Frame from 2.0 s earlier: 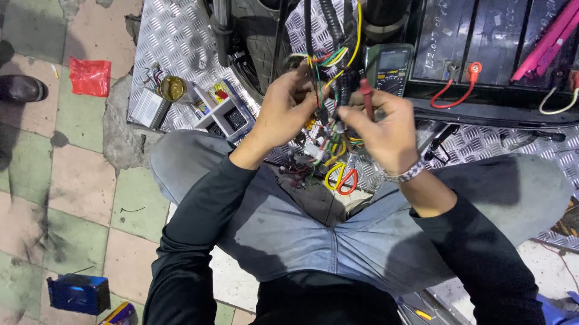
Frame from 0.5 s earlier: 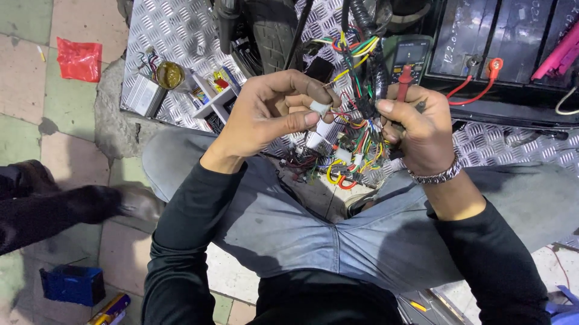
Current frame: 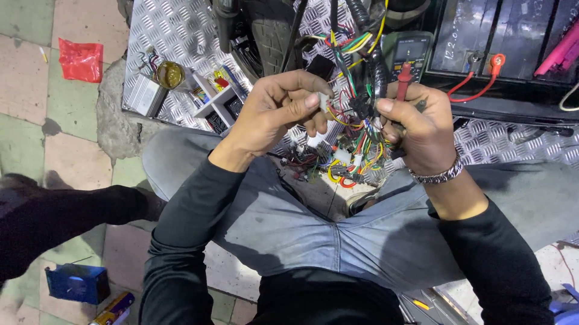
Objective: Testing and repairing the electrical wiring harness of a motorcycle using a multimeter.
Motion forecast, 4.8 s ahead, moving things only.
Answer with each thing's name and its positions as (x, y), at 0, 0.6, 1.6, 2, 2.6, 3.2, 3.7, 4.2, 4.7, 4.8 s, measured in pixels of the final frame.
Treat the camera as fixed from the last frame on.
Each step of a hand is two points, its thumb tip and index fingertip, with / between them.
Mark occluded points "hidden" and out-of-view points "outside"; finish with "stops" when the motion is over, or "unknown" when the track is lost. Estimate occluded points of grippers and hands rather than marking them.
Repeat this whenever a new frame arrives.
red multimeter probe: (403, 87) (401, 87) (390, 93) (384, 95) (379, 94) (381, 93) (384, 69) (398, 78) (363, 125) (356, 132)
black multimeter probe: (418, 107) hidden (408, 113) (401, 116) (395, 115) hidden hidden hidden (389, 147) (381, 158)
multicolored wiring harness: (365, 110) (362, 110) (357, 116) (354, 116) (347, 113) (344, 108) (342, 99) (325, 112) stops
white wire connector: (322, 101) (318, 101) (320, 110) (328, 129) hidden hidden hidden hidden (274, 122) (274, 108)
left hand: (315, 101)/(329, 91) (310, 88)/(326, 90) (316, 91)/(329, 101) (339, 138)/(336, 119) (323, 122)/(327, 111) (329, 83)/(326, 82) (341, 97)/(334, 106) (304, 105)/(305, 87) (261, 120)/(283, 110) (257, 125)/(279, 102)
right hand: (382, 105)/(381, 100) (381, 104)/(380, 99) (370, 111)/(371, 100) (365, 113)/(367, 107) (360, 111)/(361, 109) (355, 103)/(364, 92) (355, 85)/(363, 91) (387, 96)/(378, 79) (365, 133)/(362, 139) (359, 142)/(355, 138)

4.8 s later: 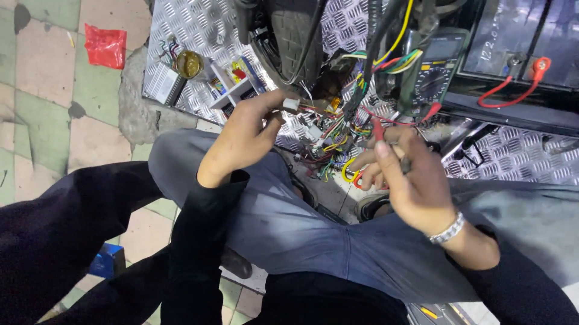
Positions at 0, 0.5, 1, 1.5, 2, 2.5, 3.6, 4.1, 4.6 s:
red multimeter probe: (379, 135) (343, 155) (339, 153) (338, 151) (341, 155) (353, 142) (336, 144) stops
black multimeter probe: (405, 164) (374, 179) (367, 177) (369, 173) (365, 173) (377, 144) hidden hidden hidden
white wire connector: (291, 105) (312, 128) (316, 119) (327, 121) (333, 124) (315, 107) (318, 109) (326, 112) (326, 110)
left hand: (272, 123)/(297, 99) (316, 141)/(323, 123) (315, 115)/(313, 136) (327, 128)/(329, 120) (341, 145)/(335, 111) (319, 125)/(317, 92) (308, 111)/(310, 105) (320, 117)/(322, 93) (311, 114)/(310, 93)
right hand: (382, 147)/(377, 141) (348, 169)/(343, 153) (344, 162)/(337, 155) (345, 159)/(337, 160) (344, 158)/(336, 158) (392, 139)/(375, 138) (348, 162)/(334, 168) (349, 158)/(331, 164) (348, 158)/(330, 164)

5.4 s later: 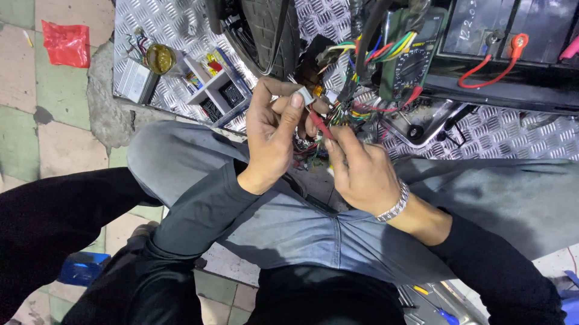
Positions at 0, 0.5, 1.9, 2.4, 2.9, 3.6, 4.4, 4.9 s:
red multimeter probe: (322, 127) (321, 129) (323, 139) stops
white wire connector: (305, 97) (307, 97) (298, 82) stops
left hand: (297, 97)/(299, 88) (301, 99)/(301, 90) (304, 97)/(303, 64) (303, 96)/(302, 60) (301, 96)/(297, 60) stops
right hand: (332, 141)/(329, 134) (328, 144)/(322, 137) (393, 134)/(375, 107) (382, 139)/(365, 122) (380, 137)/(365, 123) stops

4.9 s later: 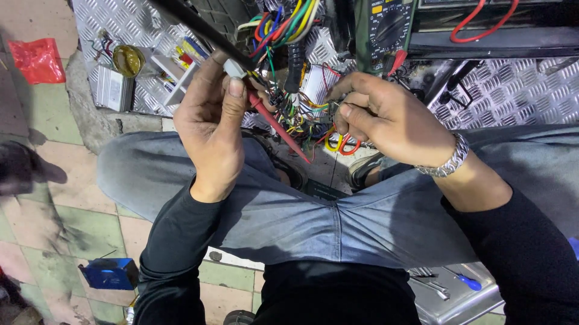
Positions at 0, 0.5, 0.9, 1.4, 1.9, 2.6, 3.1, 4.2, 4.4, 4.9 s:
red multimeter probe: (277, 126) (277, 128) (278, 128) (278, 128) (278, 127) (278, 127) (278, 128) (282, 124) (285, 128) (336, 134)
black multimeter probe: (363, 109) (363, 109) (363, 109) (364, 109) (363, 109) (363, 109) (363, 109) (336, 139) (332, 147) hidden
multicolored wiring harness: (290, 91) (291, 92) (292, 92) (291, 92) (291, 92) (291, 92) (291, 92) (288, 94) (283, 94) (282, 100)
white wire connector: (234, 69) (235, 70) (236, 69) (236, 69) (237, 68) (237, 67) (237, 68) (243, 75) (232, 66) (251, 70)
left hand: (241, 87)/(228, 50) (242, 88)/(228, 50) (243, 88)/(229, 52) (243, 88)/(230, 48) (242, 87)/(230, 47) (242, 86)/(231, 47) (242, 88)/(233, 46) (247, 94)/(242, 55) (235, 85)/(228, 45) (277, 137)/(253, 117)
right hand: (347, 112)/(333, 103) (350, 113)/(334, 103) (349, 113)/(333, 103) (351, 113)/(335, 106) (349, 113)/(334, 104) (349, 114)/(334, 106) (349, 114)/(331, 106) (304, 156)/(310, 147) (307, 157)/(305, 147) (306, 137)/(311, 157)

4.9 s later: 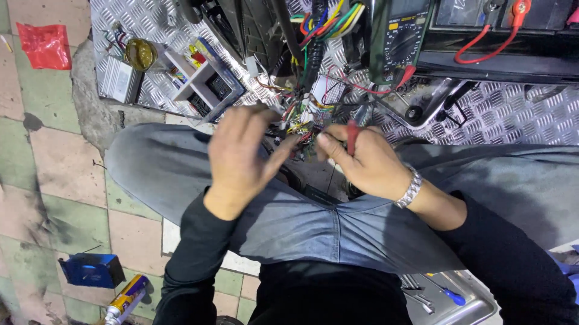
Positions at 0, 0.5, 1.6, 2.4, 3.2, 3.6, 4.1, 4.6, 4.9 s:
red multimeter probe: (352, 138) (337, 136) (348, 141) (358, 143) (355, 139) (353, 143) (360, 142) (360, 141) (364, 136)
multicolored wiring harness: (305, 101) (306, 106) (334, 103) (334, 96) (327, 106) (315, 109) (323, 106) (327, 99) (323, 96)
white wire connector: (252, 66) (252, 66) (252, 66) (252, 66) (252, 66) (252, 66) (252, 66) (268, 74) (271, 89)
left hand: (296, 136)/(275, 115) (289, 133)/(298, 128) (323, 131)/(332, 131) (335, 127)/(340, 131) (304, 111)/(306, 100) (288, 104)/(292, 94) (294, 110)/(290, 99) (271, 89)/(259, 63) (273, 96)/(266, 74)
right hand: (323, 139)/(325, 158) (320, 136)/(315, 130) (325, 139)/(312, 146) (332, 139)/(324, 146) (343, 151)/(335, 171) (341, 152)/(337, 172) (339, 149)/(329, 166) (335, 145)/(318, 152) (337, 141)/(324, 147)

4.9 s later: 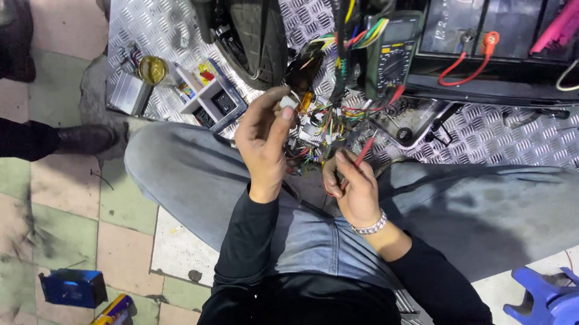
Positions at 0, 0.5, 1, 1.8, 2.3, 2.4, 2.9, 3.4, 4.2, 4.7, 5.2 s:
red multimeter probe: (365, 152) (385, 148) (390, 161) (383, 149) (367, 152) (366, 152) (354, 166) (367, 185) (358, 167) (358, 159) (355, 156)
black multimeter probe: hidden hidden hidden hidden hidden hidden hidden (351, 187) (346, 181) (345, 174) (345, 171)
multicolored wiring harness: (333, 113) (330, 108) (327, 110) (323, 117) (327, 119) (327, 119) (331, 119) (338, 122) stops
left hand: (290, 110)/(284, 91) (285, 108)/(280, 99) (283, 108)/(283, 99) (288, 123)/(290, 114) (306, 140)/(310, 126) (305, 142)/(306, 130) (313, 151)/(316, 138) (332, 160)/(325, 156) (331, 150)/(334, 145) (331, 151)/(332, 139) (335, 150)/(330, 144)
right hand: (340, 155)/(327, 161) (364, 141)/(349, 137) (375, 150)/(351, 126) (366, 145)/(339, 150) (352, 151)/(329, 145) (351, 150)/(330, 146) (329, 164)/(322, 148) (345, 198)/(336, 150) (337, 188)/(325, 188) (338, 178)/(325, 177) (337, 179)/(330, 182)

